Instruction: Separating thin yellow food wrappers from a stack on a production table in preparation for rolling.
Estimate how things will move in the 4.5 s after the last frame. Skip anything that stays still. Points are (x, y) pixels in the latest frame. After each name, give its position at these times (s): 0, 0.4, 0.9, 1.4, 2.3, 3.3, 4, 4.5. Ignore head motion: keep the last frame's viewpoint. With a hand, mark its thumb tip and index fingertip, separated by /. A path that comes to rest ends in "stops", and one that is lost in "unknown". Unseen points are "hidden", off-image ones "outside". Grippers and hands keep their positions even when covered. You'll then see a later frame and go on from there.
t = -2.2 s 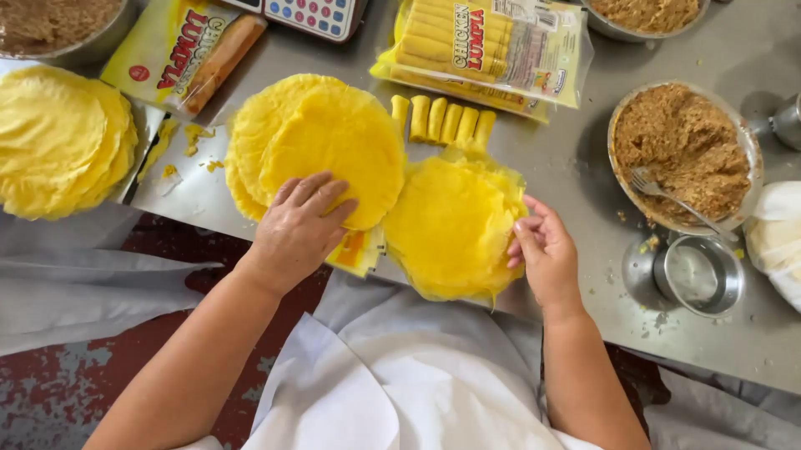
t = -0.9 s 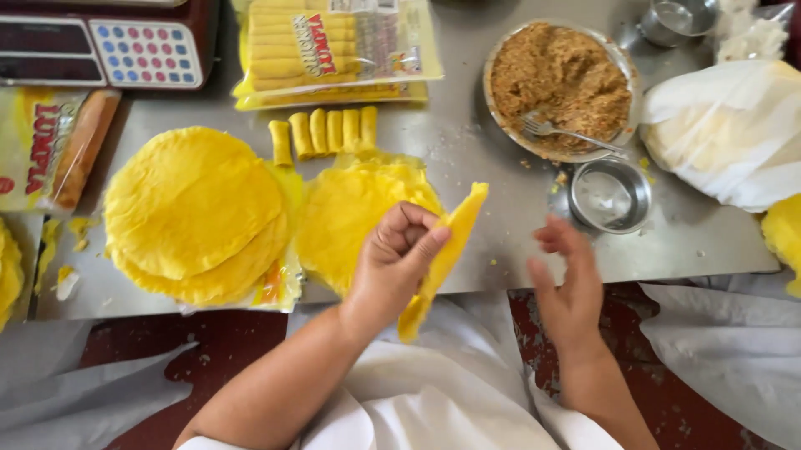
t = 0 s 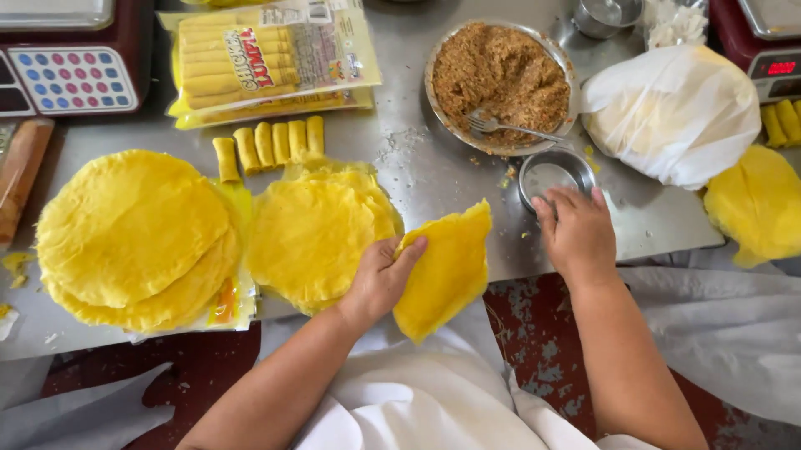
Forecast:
bunch of thin yellow wrappers: (443, 270) (456, 285) (474, 299) (516, 295) (479, 234) (446, 268) (450, 261) (449, 261)
left hand: (423, 241)/(419, 268) (455, 281)/(455, 279) (459, 274)/(455, 277) (462, 309)/(457, 315) (444, 302)/(482, 258) (441, 296)/(435, 256) (450, 292)/(452, 283) (466, 274)/(455, 262)
right hand: (532, 202)/(548, 194) (457, 296)/(449, 249) (537, 265)/(527, 291) (471, 359)/(454, 298) (526, 302)/(468, 259) (495, 271)/(489, 248) (481, 290)/(480, 288) (475, 273)/(481, 247)

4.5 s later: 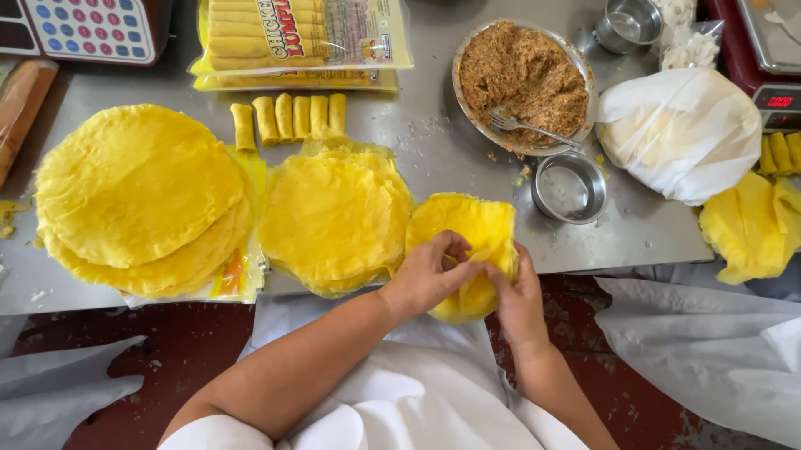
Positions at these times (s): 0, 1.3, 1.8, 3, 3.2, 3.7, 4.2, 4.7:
bunch of thin yellow wrappers: (462, 250) (556, 274) (516, 280) (427, 239) (426, 242) (436, 244) (462, 263) (406, 258)
thin yellow wrapper: hidden (427, 243) (331, 216) (313, 216) stops
left hand: (480, 263)/(467, 251) (405, 199)/(410, 209) (386, 259)/(370, 220) (416, 244)/(415, 251) (426, 251)/(428, 257) (423, 241)/(432, 223) (432, 258)/(435, 243) (382, 201)/(383, 202)
right hand: (487, 263)/(494, 239) (620, 288)/(609, 261) (568, 274)/(553, 254) (479, 265)/(470, 272) (473, 245)/(469, 239) (488, 270)/(486, 264) (509, 265)/(497, 252) (553, 276)/(542, 264)

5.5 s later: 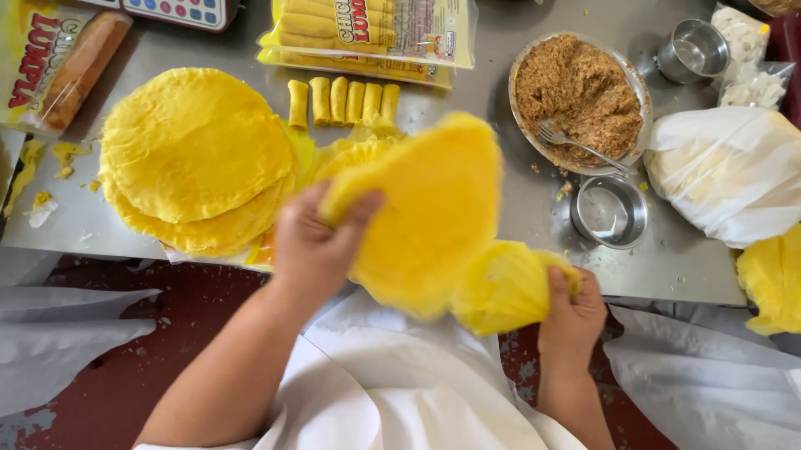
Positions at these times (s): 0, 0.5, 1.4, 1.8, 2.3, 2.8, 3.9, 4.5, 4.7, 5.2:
bunch of thin yellow wrappers: (422, 212) (75, 191) (416, 218) (414, 221) (438, 227) (447, 246) (543, 238) (609, 286) (558, 246) (455, 229)
thin yellow wrapper: (507, 288) (463, 240) (363, 195) (363, 195) (363, 195) (363, 195) (363, 195) hidden hidden hidden
thin yellow wrapper: hidden hidden hidden hidden hidden hidden (442, 241) (364, 187) (373, 187) (370, 195)
left hand: (376, 201)/(376, 194) outside (447, 267)/(443, 247) (432, 249)/(429, 250) (409, 225)/(420, 210) (404, 227)/(418, 214) (424, 199)/(416, 216) (358, 123)/(339, 169) (418, 195)/(414, 169) (394, 231)/(405, 218)
right hand: (555, 266)/(551, 276) (518, 224)/(522, 197) (480, 244)/(474, 245) (478, 250)/(472, 254) (480, 249)/(481, 250) (503, 264)/(501, 245) (577, 263)/(577, 240) (643, 278)/(646, 265) (611, 265)/(610, 237) (519, 258)/(508, 257)

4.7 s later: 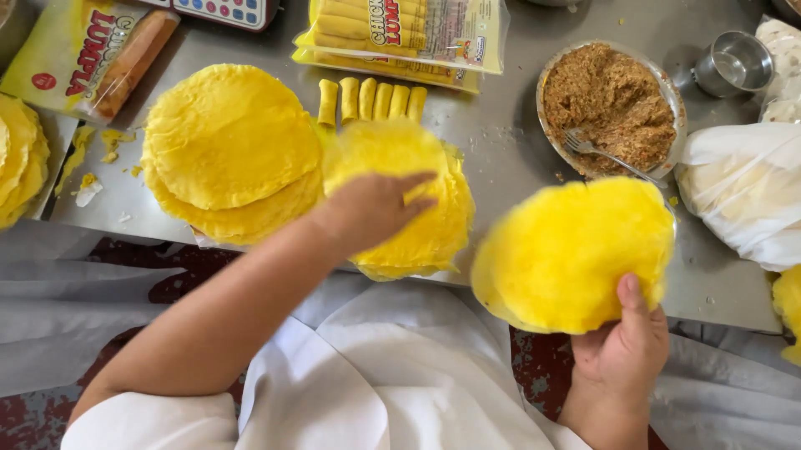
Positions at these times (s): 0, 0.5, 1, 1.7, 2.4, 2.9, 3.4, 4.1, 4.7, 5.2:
bunch of thin yellow wrappers: (576, 256) (472, 235) (466, 228) (479, 258) (512, 275) (540, 282) (448, 225) (436, 218) (442, 227) (446, 259)
thin yellow wrapper: hidden hidden hidden hidden (457, 269) (398, 196) (384, 188) stops
left hand: (437, 198)/(435, 172) (411, 232)/(422, 220) (485, 257)/(483, 257) (455, 233)/(456, 220) (473, 213)/(480, 222) (414, 150)/(412, 161) (372, 141)/(380, 129) (468, 250)/(469, 250) (444, 230)/(448, 233) (425, 234)/(433, 224)
right hand: (631, 279)/(631, 251) (535, 267)/(525, 266) (514, 265)/(505, 265) (519, 275)/(511, 264) (553, 281)/(545, 271) (593, 284)/(583, 274) (512, 238)/(506, 231) (490, 258)/(486, 240) (493, 248)/(497, 233) (500, 275)/(493, 242)

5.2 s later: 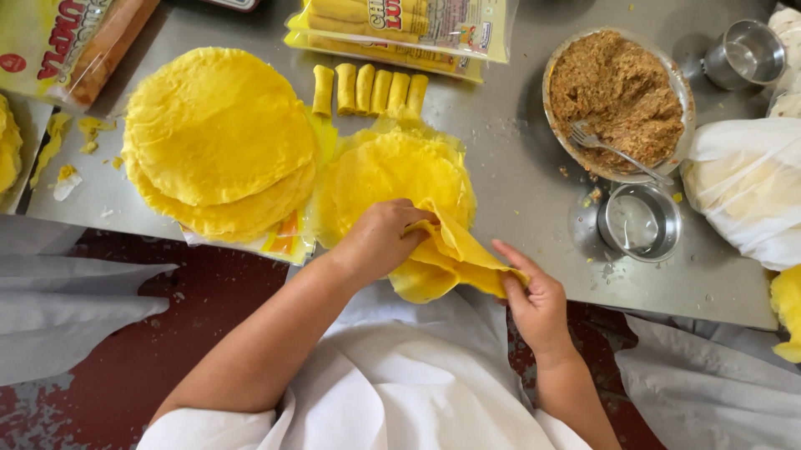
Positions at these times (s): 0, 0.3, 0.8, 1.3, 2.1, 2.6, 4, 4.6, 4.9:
bunch of thin yellow wrappers: (448, 256) (450, 276) (465, 263) (478, 262) (520, 254) (448, 225) (425, 218) (430, 223) (430, 240)
thin layered yellow wrappers: hidden hidden hidden hidden (406, 205) (232, 134) stops
left hand: (426, 230)/(435, 219) (433, 235)/(441, 221) (460, 246)/(467, 235) (479, 272)/(471, 241) (384, 184)/(386, 168) (337, 173)/(321, 109) (447, 258)/(437, 258) (432, 248)/(435, 249) (431, 235)/(433, 226)
right hand: (504, 273)/(497, 239) (503, 290)/(487, 256) (479, 258)/(475, 242) (507, 264)/(489, 256) (562, 236)/(555, 242) (497, 210)/(489, 197) (458, 255)/(466, 250) (475, 261)/(469, 250) (484, 269)/(471, 260)

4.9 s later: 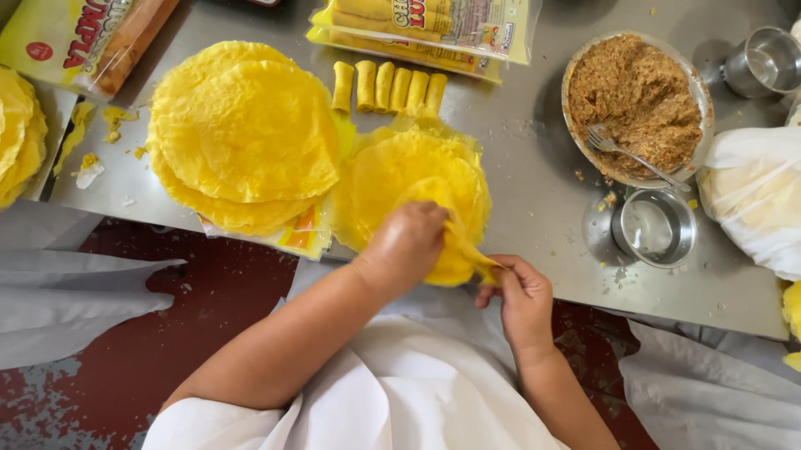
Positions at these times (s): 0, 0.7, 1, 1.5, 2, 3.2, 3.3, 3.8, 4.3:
bunch of thin yellow wrappers: (443, 238) (456, 252) (467, 264) (437, 229) (296, 183) (408, 196) (409, 197) (408, 200) (417, 208)
thin yellow wrapper: hidden hidden hidden (510, 244) (584, 264) (404, 182) stops
left hand: (444, 233)/(446, 224) (468, 271)/(475, 238) (450, 234)/(453, 226) (396, 187)/(411, 199) (227, 163)/(245, 164) (440, 237)/(438, 234) (437, 236)/(439, 237) (436, 238)/(439, 241) (421, 219)/(420, 221)
right hand: (497, 269)/(484, 259) (494, 263)/(478, 247) (515, 253)/(510, 236) (550, 242)/(530, 226) (646, 276)/(635, 257) (463, 240)/(457, 225) (460, 242)/(457, 228) (451, 243)/(445, 251) (464, 240)/(454, 252)

